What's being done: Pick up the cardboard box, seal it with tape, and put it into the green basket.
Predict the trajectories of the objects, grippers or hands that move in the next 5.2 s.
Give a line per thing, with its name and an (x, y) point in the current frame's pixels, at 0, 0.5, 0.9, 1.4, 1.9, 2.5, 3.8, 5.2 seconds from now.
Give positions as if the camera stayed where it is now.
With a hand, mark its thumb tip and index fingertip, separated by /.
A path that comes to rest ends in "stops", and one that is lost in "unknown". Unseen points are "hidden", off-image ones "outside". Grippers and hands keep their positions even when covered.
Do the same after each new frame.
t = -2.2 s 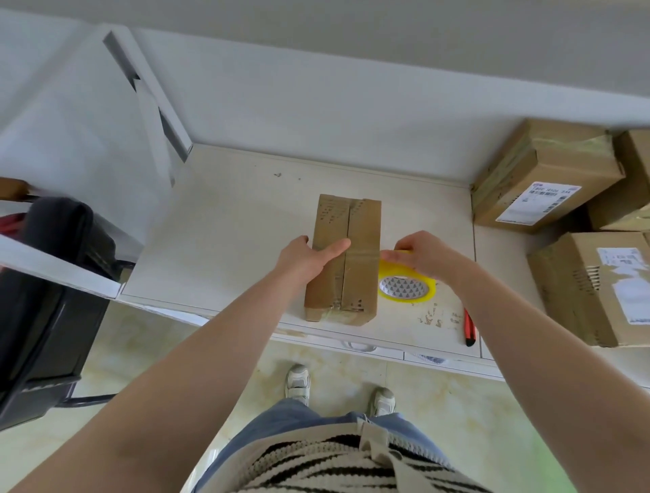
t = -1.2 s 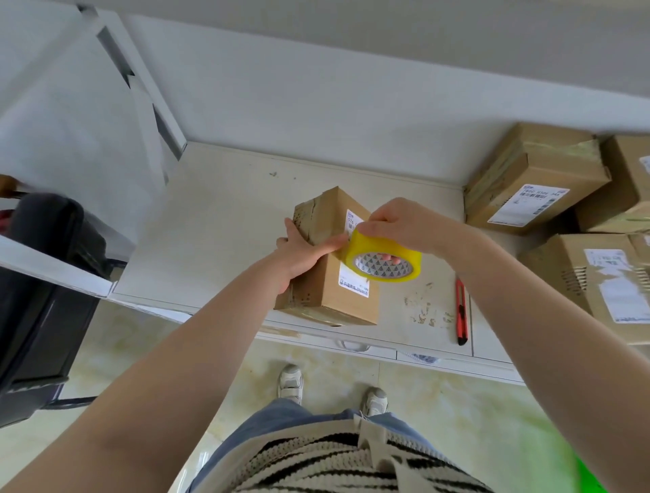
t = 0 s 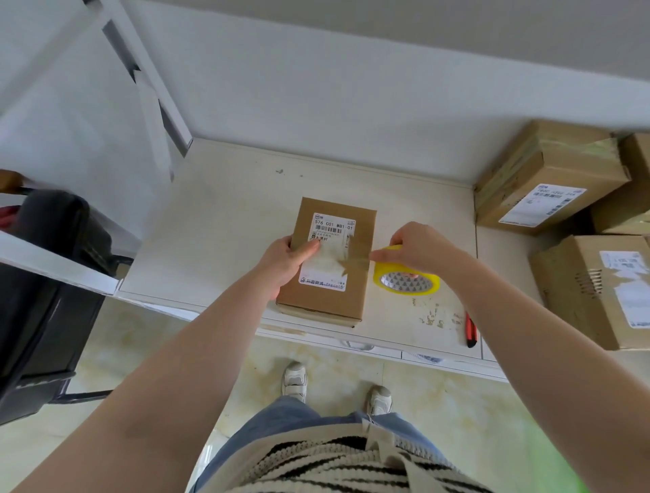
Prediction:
small labeled cardboard box: (328, 260) (331, 260) (360, 263) (348, 268) (334, 271) (349, 272) (319, 271) (341, 267)
yellow tape roll: (406, 275) (397, 285) (435, 265) (400, 261) (408, 293) (423, 289) (360, 268) (421, 283)
left hand: (322, 239)/(320, 244) (347, 244)/(321, 245) (353, 251)/(352, 266) (365, 228)/(319, 211) (320, 235)/(306, 234) (347, 256)/(345, 260) (296, 244)/(307, 245) (331, 257)/(287, 224)
right hand: (367, 253)/(398, 261) (366, 258)/(382, 267) (390, 235)/(424, 249) (362, 219)/(388, 247) (368, 254)/(405, 271) (384, 252)/(409, 271) (325, 239)/(358, 254) (378, 262)/(416, 270)

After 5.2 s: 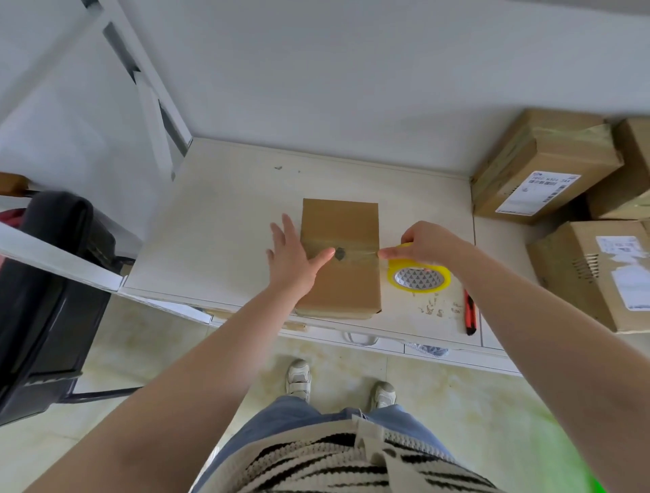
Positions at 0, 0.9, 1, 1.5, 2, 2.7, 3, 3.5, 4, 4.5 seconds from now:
red utility knife: (469, 309) (469, 309) (469, 309) (469, 309) (473, 286) (422, 269) (436, 293) (450, 258) (483, 316) (483, 316)
left hand: (330, 248)/(285, 217) (370, 242)/(374, 206) (372, 239)/(364, 204) (375, 242)/(357, 206) (388, 249)/(358, 207) (376, 245)/(355, 204) stops
right hand: (376, 252)/(413, 259) (383, 255)/(409, 271) (386, 252)/(414, 268) (385, 252)/(415, 267) (465, 293)/(481, 294) (403, 255)/(411, 264) (408, 274)/(416, 275) (435, 245)/(437, 255) (412, 242)/(410, 229) (392, 255)/(390, 256)

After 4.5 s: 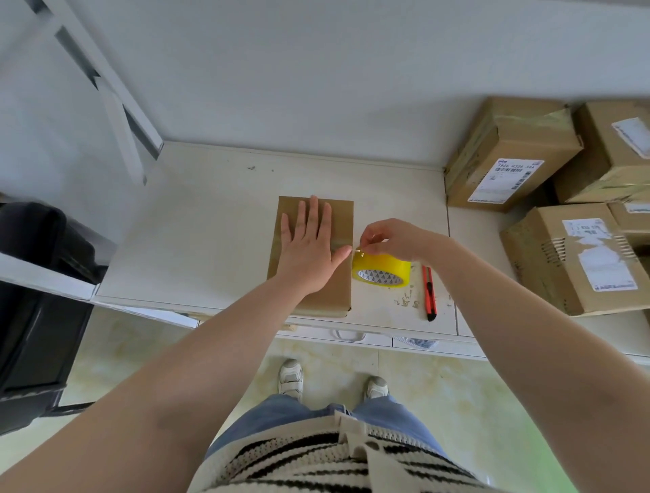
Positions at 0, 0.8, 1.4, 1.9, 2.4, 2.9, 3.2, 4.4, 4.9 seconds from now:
yellow tape roll: (382, 268) (407, 268) (385, 249) (385, 250) (385, 261) (390, 248) (403, 258) (407, 274) (407, 274)
left hand: (347, 242)/(323, 201) (380, 245)/(373, 219) (377, 223)/(376, 227) (379, 216)/(377, 222) (386, 220)/(383, 217) (372, 204)/(381, 213) (321, 198)/(313, 191) (296, 238)/(262, 222) (330, 222)/(314, 187)
right hand: (362, 249)/(360, 250) (409, 235)/(401, 234) (391, 227)/(392, 206) (391, 227)/(388, 230) (390, 219)/(383, 226) (400, 221)/(391, 220) (421, 243)/(412, 245) (343, 229)/(343, 243) (344, 229)/(345, 237)

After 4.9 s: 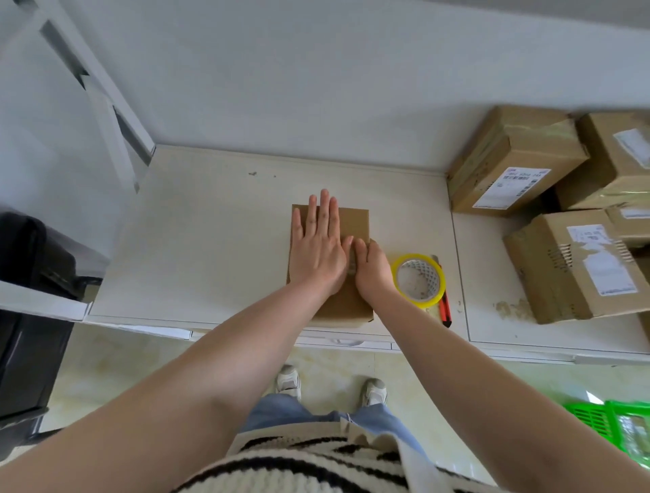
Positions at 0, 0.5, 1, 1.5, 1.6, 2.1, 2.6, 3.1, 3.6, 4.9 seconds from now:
small labeled cardboard box: (331, 264) (329, 265) (337, 255) (339, 258) (335, 258) (310, 243) (384, 271) outside outside outside
left hand: (346, 231)/(328, 196) (356, 238)/(336, 202) (323, 223)/(301, 194) (356, 224)/(336, 186) (360, 223)/(331, 184) (291, 215)/(268, 187) (372, 247)/(361, 241) outside/(615, 423) outside outside
right hand: (359, 239)/(358, 246) (366, 232)/(350, 240) (350, 246)/(378, 222) (364, 244)/(371, 225) (361, 240)/(364, 221) (328, 225)/(354, 216) (405, 262)/(395, 261) outside/(646, 475) outside outside

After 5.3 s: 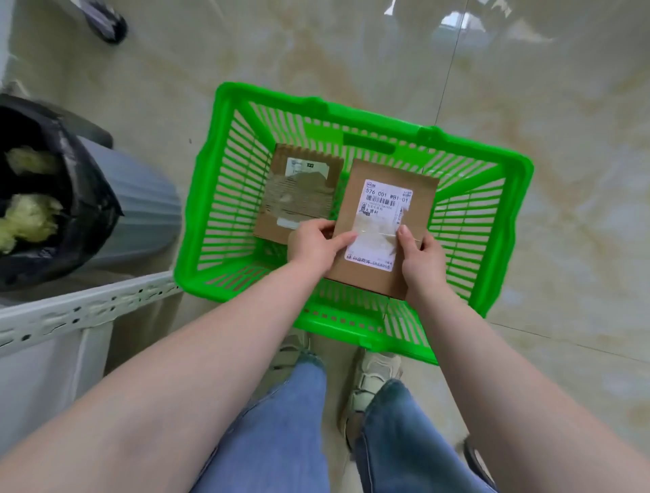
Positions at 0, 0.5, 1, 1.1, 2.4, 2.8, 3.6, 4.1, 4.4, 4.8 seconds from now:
small labeled cardboard box: (381, 227) (367, 217) (368, 218) (368, 218) hidden hidden hidden hidden hidden hidden
left hand: (356, 233)/(338, 225) (344, 219)/(301, 184) (343, 215)/(301, 178) (342, 215)/(301, 177) unknown
right hand: (401, 229)/(403, 226) (386, 217)/(387, 215) (375, 218)/(397, 222) (375, 216)/(399, 222) unknown

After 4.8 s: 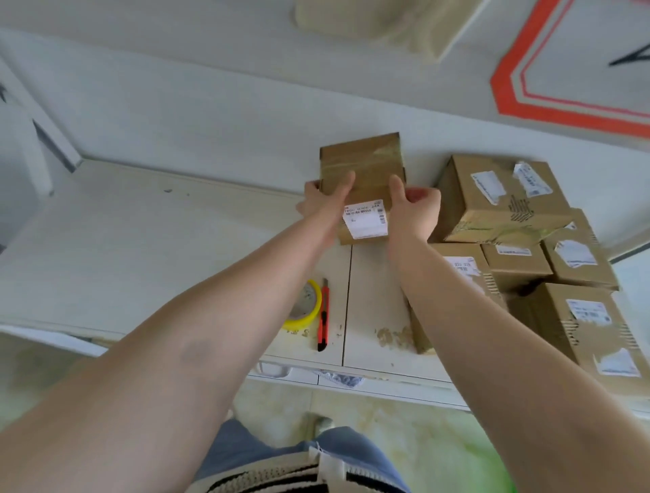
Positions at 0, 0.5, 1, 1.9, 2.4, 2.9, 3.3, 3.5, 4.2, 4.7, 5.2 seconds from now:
yellow tape roll: (302, 303) (302, 303) (302, 303) (302, 303) (302, 303) (302, 303) (297, 298) (302, 295) (214, 264) (227, 266) (226, 274)
cardboard box with torn hole: (364, 188) (246, 184) (167, 192) (194, 264) (203, 267) (201, 268) (196, 268) (196, 267) (128, 258) stops
left hand: (354, 167)/(326, 182) (169, 142)/(195, 161) (155, 184)/(160, 185) (175, 248)/(177, 250) (185, 248)/(187, 250) (184, 250)/(174, 247) (180, 250)/(172, 248) (179, 251)/(154, 236) (158, 234)/(157, 231) (132, 226)/(130, 231) (119, 237)/(138, 237)
right hand: (396, 176)/(407, 191) (267, 200)/(283, 187) (179, 199)/(193, 209) (208, 256)/(231, 255) (220, 260)/(234, 264) (215, 259)/(242, 271) (261, 285)/(281, 283) (269, 303)/(281, 308) (177, 272)/(193, 277) (204, 252)/(170, 216) (197, 258)/(167, 248)

